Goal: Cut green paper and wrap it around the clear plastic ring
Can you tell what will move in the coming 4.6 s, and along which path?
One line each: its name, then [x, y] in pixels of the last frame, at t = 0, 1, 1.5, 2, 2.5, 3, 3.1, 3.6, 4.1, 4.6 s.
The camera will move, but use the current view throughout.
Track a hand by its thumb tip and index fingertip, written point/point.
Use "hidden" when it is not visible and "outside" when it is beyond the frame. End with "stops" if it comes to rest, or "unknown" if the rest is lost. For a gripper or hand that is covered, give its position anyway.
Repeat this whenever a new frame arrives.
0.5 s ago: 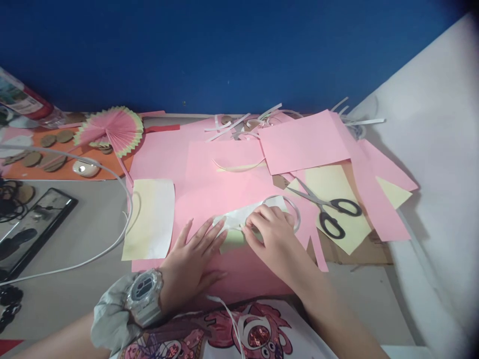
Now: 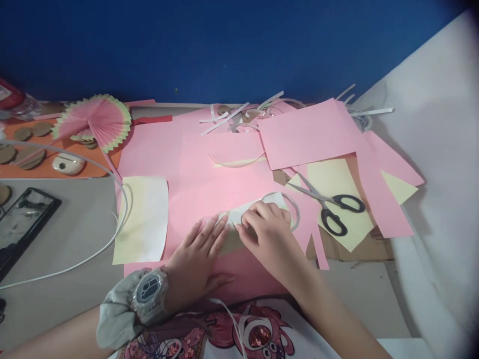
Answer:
left hand: [234, 277]/[231, 227] [234, 291]/[240, 232] [232, 294]/[239, 236] [232, 296]/[238, 236] [225, 270]/[231, 231] [227, 273]/[234, 232] [228, 275]/[234, 232] [232, 289]/[231, 232] [209, 272]/[211, 242] [240, 288]/[235, 227]

